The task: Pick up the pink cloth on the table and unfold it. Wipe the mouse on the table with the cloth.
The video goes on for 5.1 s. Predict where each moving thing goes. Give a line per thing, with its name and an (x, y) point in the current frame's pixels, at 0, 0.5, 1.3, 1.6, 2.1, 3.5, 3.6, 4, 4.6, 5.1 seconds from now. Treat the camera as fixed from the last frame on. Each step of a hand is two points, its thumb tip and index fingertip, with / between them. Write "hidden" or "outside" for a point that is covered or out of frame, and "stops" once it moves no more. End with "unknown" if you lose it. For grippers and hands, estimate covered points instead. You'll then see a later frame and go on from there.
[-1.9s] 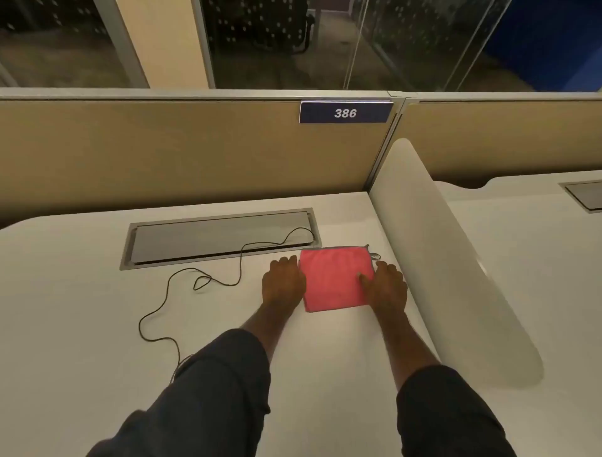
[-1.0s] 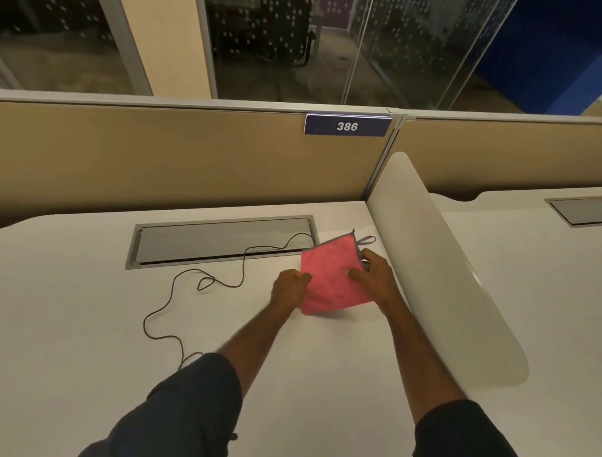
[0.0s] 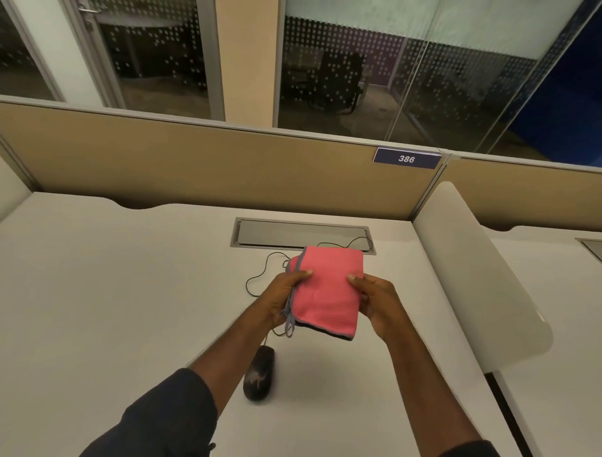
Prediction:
pink cloth with grey trim: (326, 291) (318, 269) (314, 310) (308, 325) (314, 324) (295, 308) (298, 313) (311, 353) (309, 352) (297, 369)
left hand: (315, 275)/(316, 275) (293, 266)/(295, 251) (259, 275)/(274, 282) (301, 296)/(303, 282) (317, 303)/(320, 293) (291, 287)/(293, 295) (288, 283)/(295, 297) (244, 322)/(252, 320) (256, 415)/(246, 338) (259, 407)/(250, 337)
right hand: (347, 278)/(343, 278) (342, 282)/(344, 257) (359, 284)/(346, 288) (324, 300)/(335, 277) (340, 279)/(338, 267) (281, 328)/(302, 288) (291, 323)/(305, 290) (322, 327)/(317, 327) (304, 346)/(313, 326) (277, 371)/(283, 343)

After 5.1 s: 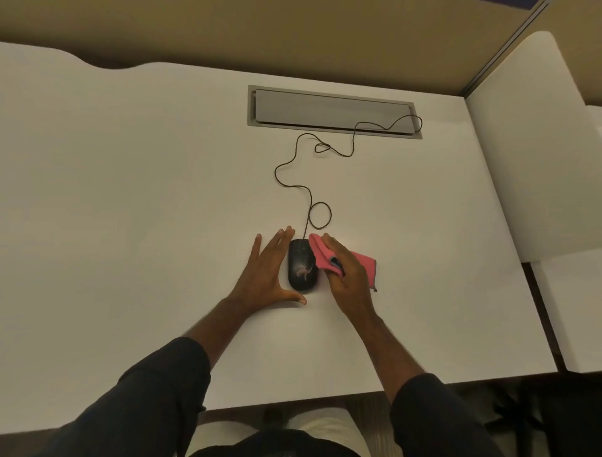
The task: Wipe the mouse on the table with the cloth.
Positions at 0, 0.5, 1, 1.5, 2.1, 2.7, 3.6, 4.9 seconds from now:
pink cloth with grey trim: (346, 262) (343, 261) (341, 262) (340, 263) (343, 274) (343, 272) (340, 282) (329, 265)
right hand: (325, 265)/(331, 237) (326, 258)/(332, 241) (317, 262)/(327, 240) (309, 263)/(318, 237) (320, 278)/(324, 251) (316, 273)/(321, 246) (312, 284)/(317, 255) (295, 278)/(296, 247)

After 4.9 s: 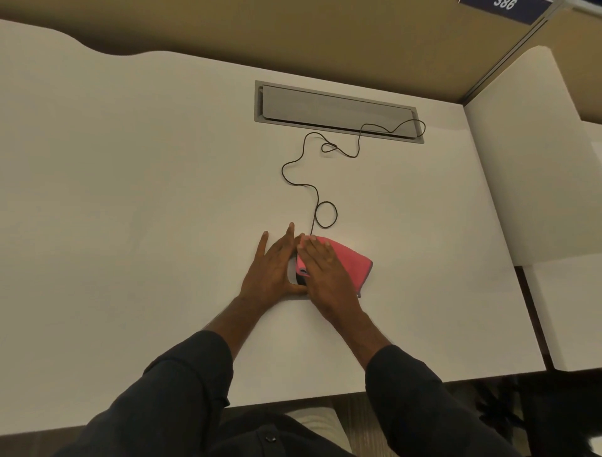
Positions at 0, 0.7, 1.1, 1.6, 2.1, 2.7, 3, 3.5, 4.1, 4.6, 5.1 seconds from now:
pink cloth with grey trim: (337, 265) (335, 272) (340, 278) (364, 287) (343, 290) (341, 280) (342, 265) (344, 279) (343, 287) (345, 277) (344, 268)
right hand: (302, 277)/(305, 245) (321, 296)/(303, 278) (330, 300)/(312, 283) (346, 306)/(333, 285) (356, 273)/(349, 261) (316, 264)/(327, 243) (316, 252)/(322, 232) (317, 272)/(326, 247) (314, 279)/(325, 254) (317, 270)/(325, 245) (315, 251)/(321, 231)

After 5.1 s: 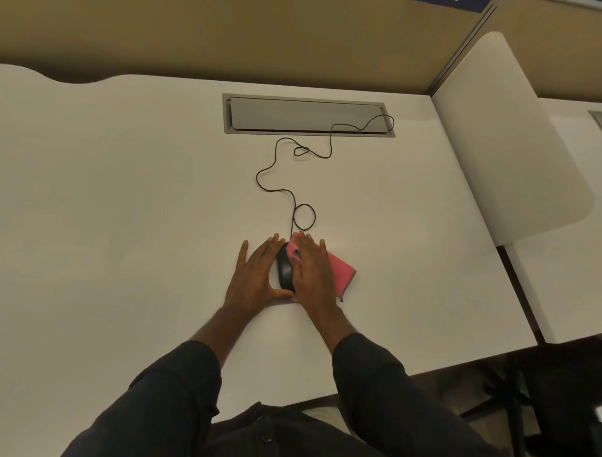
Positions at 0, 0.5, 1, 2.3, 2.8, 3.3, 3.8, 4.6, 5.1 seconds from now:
pink cloth with grey trim: (325, 268) (326, 273) (328, 287) (325, 274) (318, 280) (324, 283) (339, 297) (338, 276) (332, 286)
right hand: (295, 254)/(300, 234) (293, 263)/(304, 239) (298, 287)/(307, 259) (297, 271)/(301, 244) (299, 302)/(285, 279) (313, 315)/(293, 292) (318, 320)/(307, 292) (314, 271)/(317, 247) (302, 290)/(311, 263)

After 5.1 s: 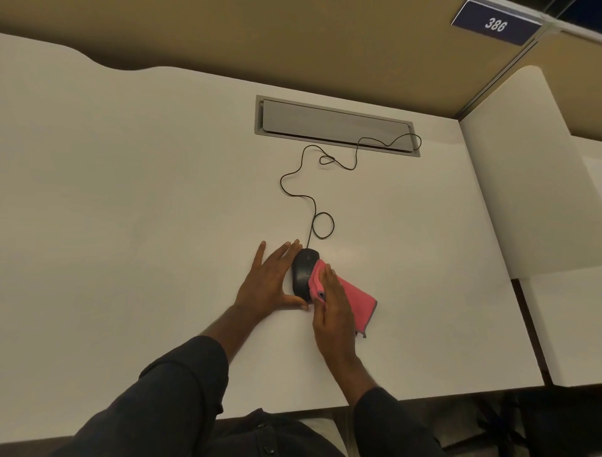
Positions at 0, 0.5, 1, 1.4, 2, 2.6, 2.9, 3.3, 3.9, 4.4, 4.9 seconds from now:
pink cloth with grey trim: (345, 298) (346, 281) (346, 273) (347, 282) (346, 285) (335, 266) (337, 275) (340, 281) (325, 273) (327, 282) (335, 258)
right hand: (315, 298)/(326, 272) (318, 288)/(325, 259) (317, 279)/(323, 251) (319, 288)/(324, 260) (314, 298)/(320, 268) (298, 287)/(303, 249) (307, 304)/(310, 267) (314, 291)/(312, 269) (313, 248)/(310, 246) (311, 267)/(312, 259) (331, 228)/(327, 229)

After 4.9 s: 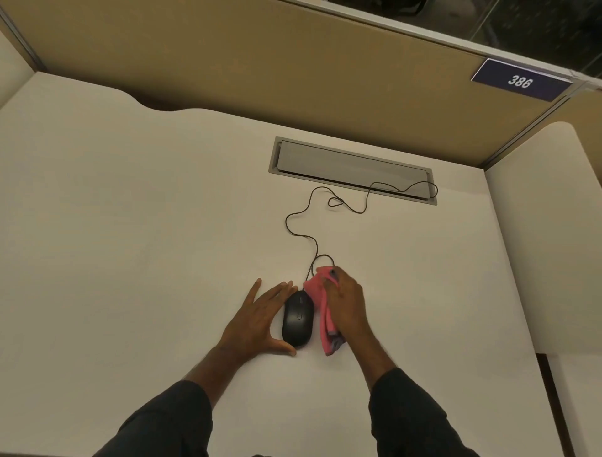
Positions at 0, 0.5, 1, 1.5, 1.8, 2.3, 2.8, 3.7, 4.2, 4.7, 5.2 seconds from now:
pink cloth with grey trim: (325, 307) (332, 313) (339, 313) (331, 316) (332, 327) (325, 314) (325, 316) (325, 317) (330, 319) (335, 332) (331, 321)
right hand: (326, 275)/(320, 276) (308, 304)/(306, 290) (341, 278)/(335, 280) (300, 315)/(308, 294) (306, 335)/(312, 314) (323, 286)/(318, 274) (291, 319)/(300, 288) (290, 301)/(297, 282) (302, 319)/(307, 288) (310, 339)/(309, 312) (335, 291)/(331, 289)

